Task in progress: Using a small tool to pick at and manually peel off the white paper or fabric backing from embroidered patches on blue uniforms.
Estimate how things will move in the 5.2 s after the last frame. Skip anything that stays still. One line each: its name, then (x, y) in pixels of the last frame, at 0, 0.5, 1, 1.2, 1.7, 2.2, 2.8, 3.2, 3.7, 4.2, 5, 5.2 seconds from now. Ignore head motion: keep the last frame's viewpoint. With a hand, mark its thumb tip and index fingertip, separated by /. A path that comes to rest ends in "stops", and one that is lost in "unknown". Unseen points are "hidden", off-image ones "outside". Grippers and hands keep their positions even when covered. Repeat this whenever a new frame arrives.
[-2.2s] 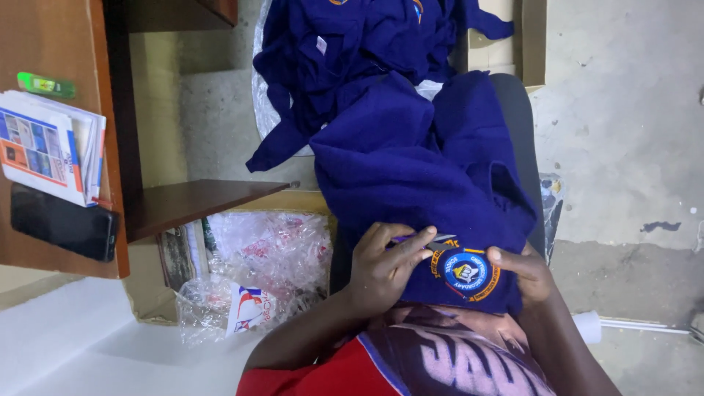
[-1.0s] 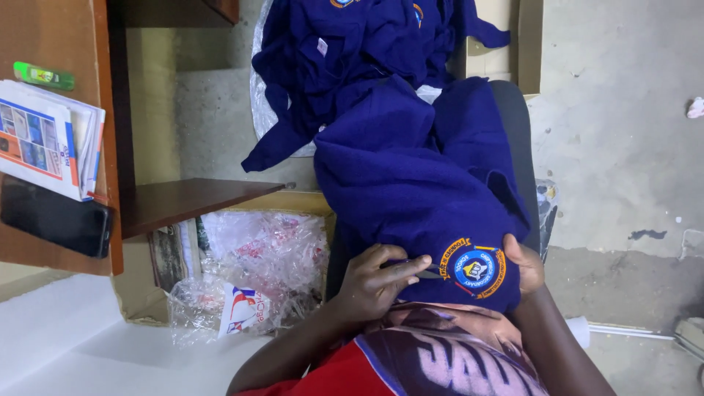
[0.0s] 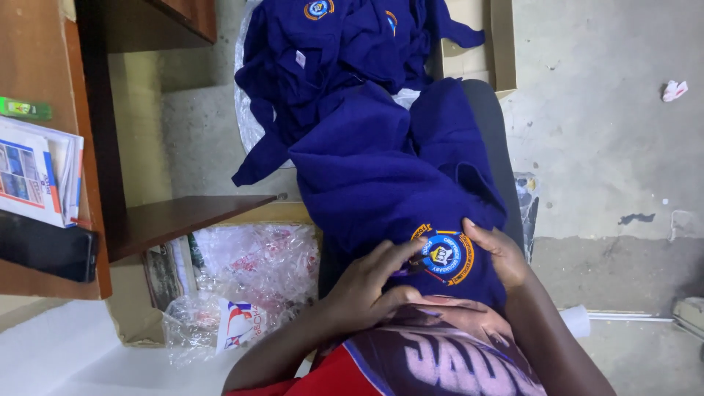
blue uniform sweater with embroidered patch: (407, 192) (405, 190) (407, 188) (405, 187) (400, 188) (406, 193) (406, 192) (401, 188) (399, 183) (405, 185) (418, 162) (421, 155)
purple thread snips: (409, 267) (416, 284) (414, 279) (415, 276) (416, 274) (407, 268) (405, 267) (394, 266) (385, 221) (413, 231) (421, 190) (417, 197)
left hand: (417, 293)/(422, 239) (411, 295)/(421, 269) (412, 292)/(420, 264) (416, 286)/(414, 259) (404, 277)/(417, 257) (398, 275)/(400, 251) (400, 271)/(403, 249) (400, 281)/(387, 241) (400, 213)/(404, 174) (408, 229)/(420, 203) (417, 204)/(419, 200) (416, 222)/(424, 222)
right hand: (467, 224)/(447, 225) (481, 227)/(461, 217) (485, 224)/(466, 215) (483, 215)/(453, 223) (486, 212)/(445, 217) (498, 226)/(460, 223) (496, 225)/(461, 219) (495, 233)/(464, 223) (488, 232)/(466, 224) (451, 269)/(455, 260) (457, 274)/(454, 264) (469, 267)/(470, 244)

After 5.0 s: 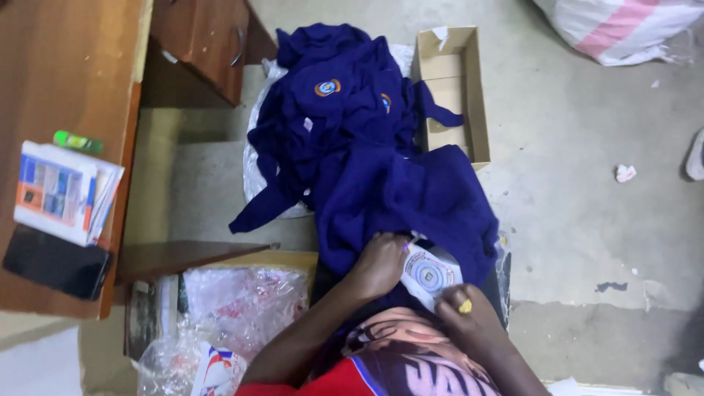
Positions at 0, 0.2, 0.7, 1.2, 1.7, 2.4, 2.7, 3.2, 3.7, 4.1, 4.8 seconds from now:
blue uniform sweater with embroidered patch: (405, 215) (407, 208) (405, 212) (397, 208) (392, 205) (385, 207) (384, 203) (388, 203) (388, 204) (393, 204) (385, 203)
purple thread snips: (407, 239) (403, 244) (391, 259) (377, 251) (362, 242) (378, 251) (386, 247) (392, 241) (391, 257) (390, 247) (370, 264)
white embroidery backing sheet: (429, 275) (431, 276) (437, 277) (445, 252) (418, 266) (410, 279) (412, 272) (420, 270) (423, 265) (423, 274) (433, 256)
left hand: (404, 251)/(405, 247) (402, 264)/(409, 264) (397, 260)/(404, 250) (393, 276)/(409, 262) (377, 237)/(386, 232) (398, 252)/(396, 257) (387, 238)/(393, 237) (410, 245)/(404, 241) (408, 271)/(405, 255) (405, 258)/(402, 252) (392, 265)/(387, 261)
right hand: (439, 315)/(437, 306) (449, 306)/(449, 286) (450, 273)/(457, 281) (499, 233)/(491, 228) (443, 277)/(443, 250) (417, 253)/(408, 249) (421, 229)/(419, 239) (432, 219)/(424, 229) (445, 213)/(438, 205) (412, 253)/(413, 253) (553, 201)/(550, 197)

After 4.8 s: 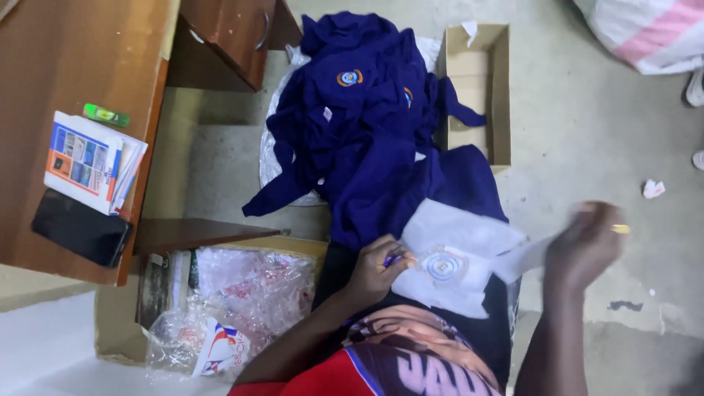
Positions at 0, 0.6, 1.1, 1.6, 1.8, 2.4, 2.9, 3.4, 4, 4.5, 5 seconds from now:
blue uniform sweater with embroidered patch: (412, 200) (422, 199) (425, 206) (416, 195) (421, 198) (421, 199) (421, 202) (427, 197) stops
purple thread snips: (392, 260) hidden hidden hidden hidden (449, 281) hidden hidden (420, 235) (449, 230) (412, 276)
white embroidery backing sheet: (456, 259) (447, 255) (455, 256) (448, 236) (450, 237) (449, 243) (452, 253) (454, 245) (461, 250) (459, 267) (487, 251)
left hand: (414, 263)/(409, 258) (417, 270)/(423, 270) (329, 298)/(329, 303) (434, 290)/(449, 281) (442, 286)/(447, 285) (446, 279)/(452, 279) (447, 300)/(451, 291) (444, 294)/(433, 295) (430, 239)/(440, 226) (461, 246)/(456, 231) (432, 267)/(409, 278)
right hand: (589, 216)/(587, 211) (478, 217)/(473, 231) (484, 229)/(482, 238) (467, 291)/(470, 255) (469, 291)/(463, 265) (475, 281)/(471, 279) (518, 246)/(513, 262) (453, 290)/(445, 256) (482, 267)/(478, 254) (468, 232)/(467, 229) (555, 216)/(548, 230)

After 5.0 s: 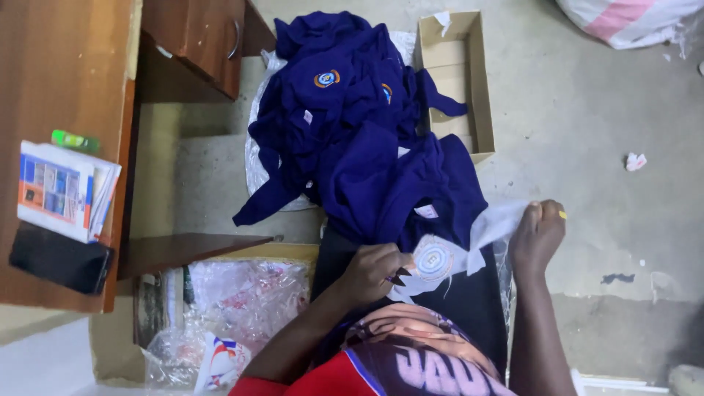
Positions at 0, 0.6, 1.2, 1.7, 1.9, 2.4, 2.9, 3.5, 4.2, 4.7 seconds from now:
blue uniform sweater with embroidered patch: (401, 192) (404, 194) (413, 192) (410, 192) (402, 192) (405, 196) (415, 203) (397, 201) (408, 203) (407, 206)
purple thread snips: (394, 275) (377, 254) (413, 274) (403, 262) (397, 264) (407, 268) (378, 265) (438, 260) hidden hidden
white embroidery backing sheet: (468, 244) (428, 267) (465, 251) (460, 275) (424, 271) (431, 284) (479, 281) (442, 293) (467, 269) (492, 260)
left hand: (412, 265)/(391, 277) (398, 255)/(397, 248) (423, 292)/(419, 273) (419, 277)/(426, 270) (411, 276)/(419, 266) (414, 285)/(426, 279) (384, 280)/(381, 277) (434, 263)/(431, 258) (424, 278)/(438, 268) (439, 273)/(448, 262)
right hand: (534, 204)/(528, 218) (451, 235)/(443, 240) (500, 238)/(498, 234) (503, 296)/(504, 308) (552, 292)/(549, 290) (437, 279)/(433, 298) (484, 290)/(488, 297) (456, 286)/(459, 304) (479, 277)/(497, 273) (472, 281)/(465, 275)

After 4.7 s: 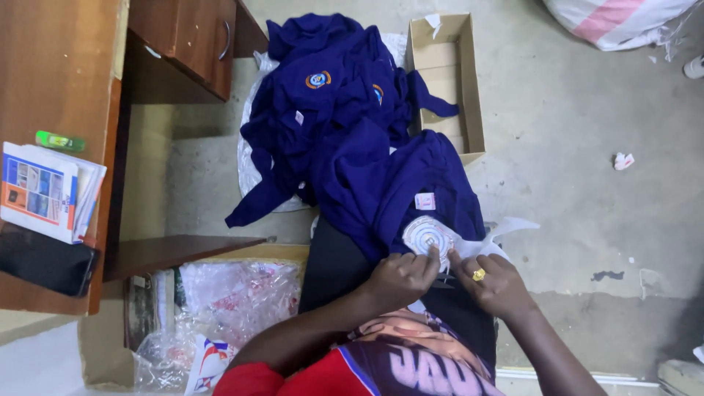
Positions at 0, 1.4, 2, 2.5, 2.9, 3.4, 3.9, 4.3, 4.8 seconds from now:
blue uniform sweater with embroidered patch: (396, 192) (389, 190) (386, 184) (404, 236) (404, 236) (404, 236) (404, 236) (404, 236) (370, 167)
purple thread snips: hidden (425, 252) (373, 212) (436, 163) (470, 137) (435, 150) (428, 140) (384, 137) (297, 129)
white embroidery backing sheet: (479, 244) (451, 250) (430, 238) (473, 76) (493, 100) (465, 162) (415, 126) stops
left hand: (426, 258)/(435, 247) (416, 251)/(421, 251) (398, 213)/(408, 212) (494, 144)/(487, 128) (475, 146)/(480, 139) (446, 153)/(441, 148) (431, 142)/(433, 135) (398, 173)/(400, 165) (324, 135)/(319, 134)
right hand: (459, 265)/(452, 260) (451, 262)/(444, 252) (462, 219)/(449, 226) (497, 148)/(482, 143) (475, 128)/(472, 111) (449, 180)/(461, 173) (443, 166)/(440, 156) (459, 158)/(459, 160) (405, 216)/(396, 161)

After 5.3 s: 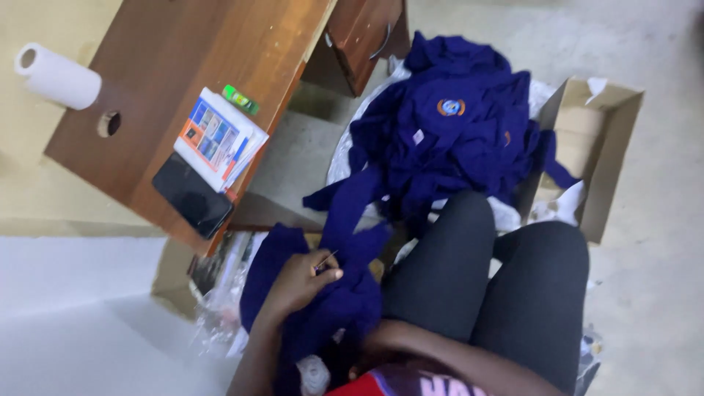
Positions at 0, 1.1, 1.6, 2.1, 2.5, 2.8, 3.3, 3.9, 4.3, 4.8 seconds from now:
blue uniform sweater with embroidered patch: (313, 303) (258, 362) stops
blue uniform sweater with embroidered patch: (438, 123) (371, 182) (385, 331) (467, 355) (464, 350) (473, 368) (467, 354) (470, 360) (468, 361) (466, 355)
purple thread snips: (323, 263) (374, 213) outside outside outside outside outside outside outside outside
left hand: (338, 273)/(335, 271) (378, 225)/(372, 222) outside outside outside outside/(397, 384) outside outside outside outside
right hand: (352, 368)/(369, 361) (389, 309)/(383, 309) (433, 303)/(422, 297) outside (455, 388)/(443, 373) outside outside outside outside outside

